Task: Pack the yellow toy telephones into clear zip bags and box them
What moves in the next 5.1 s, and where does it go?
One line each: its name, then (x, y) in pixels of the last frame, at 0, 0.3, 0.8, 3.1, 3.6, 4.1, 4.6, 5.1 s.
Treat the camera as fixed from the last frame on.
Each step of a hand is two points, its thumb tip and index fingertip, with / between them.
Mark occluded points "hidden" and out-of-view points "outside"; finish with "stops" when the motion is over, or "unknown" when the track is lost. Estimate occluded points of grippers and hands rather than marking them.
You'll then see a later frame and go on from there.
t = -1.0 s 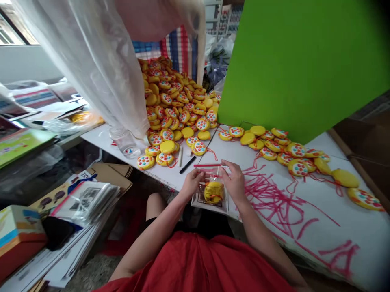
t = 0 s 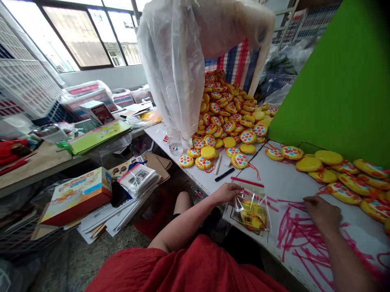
yellow toy telephone: outside outside outside (371, 214) (283, 192) (262, 191) (257, 197) (255, 207)
left hand: (241, 193)/(246, 190) (246, 196)/(246, 195) (249, 191)/(248, 189) (255, 204)/(253, 201) (255, 200)/(256, 187) (255, 201)/(252, 200) (255, 197)/(253, 196) (249, 186)/(243, 176)
right hand: (304, 199)/(304, 200) (316, 202)/(315, 195) (270, 205)/(268, 202) (357, 212)/(371, 212) (280, 203)/(276, 189) (258, 183)/(251, 182) (266, 197)/(267, 187) (272, 192)/(275, 181)

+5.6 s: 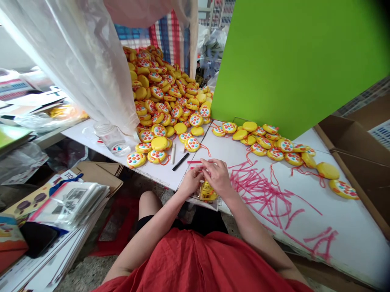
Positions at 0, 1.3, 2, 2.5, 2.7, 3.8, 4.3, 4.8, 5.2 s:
yellow toy telephone: (208, 191) (209, 189) (211, 187) (215, 184) (220, 172) (343, 205) (309, 208) outside hidden
clear plastic bag: (206, 188) (208, 186) (210, 184) (212, 182) (218, 172) (345, 205) (304, 207) outside hidden
left hand: (205, 173)/(208, 171) (203, 175)/(202, 174) (198, 171)/(197, 177) (198, 170)/(197, 176) (198, 169)/(200, 174) (225, 178)/(223, 167) (278, 194)/(271, 197) (248, 163)/(248, 166) (247, 170)/(239, 156)
right hand: (205, 169)/(199, 159) (216, 171)/(214, 173) (227, 168)/(227, 173) (229, 169)/(228, 174) (240, 166)/(238, 171) (357, 202)/(353, 203) (331, 194)/(326, 199) (375, 229)/(373, 230) (336, 210)/(337, 205)

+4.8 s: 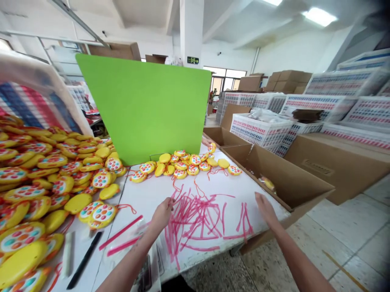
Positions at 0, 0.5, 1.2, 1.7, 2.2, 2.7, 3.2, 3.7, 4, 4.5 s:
yellow toy telephone with red cord: (211, 148) (211, 148) (205, 151) (201, 153) (188, 192) (170, 223) outside outside hidden hidden
left hand: (173, 201)/(176, 204) (180, 205)/(169, 195) (182, 208)/(171, 198) (178, 202)/(177, 197) (169, 199)/(175, 190) (158, 220)/(160, 207) outside outside outside outside
right hand: (256, 194)/(256, 194) (239, 195)/(239, 189) unknown

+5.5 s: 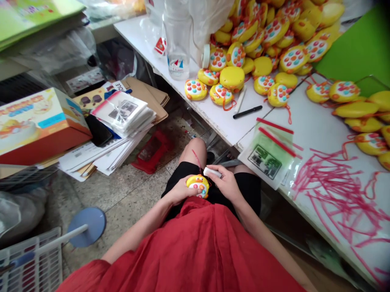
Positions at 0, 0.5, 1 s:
small white block: (212, 173) (208, 181) (210, 179)
right hand: (208, 173)/(207, 168) (204, 178)/(201, 179) (206, 178)/(203, 178)

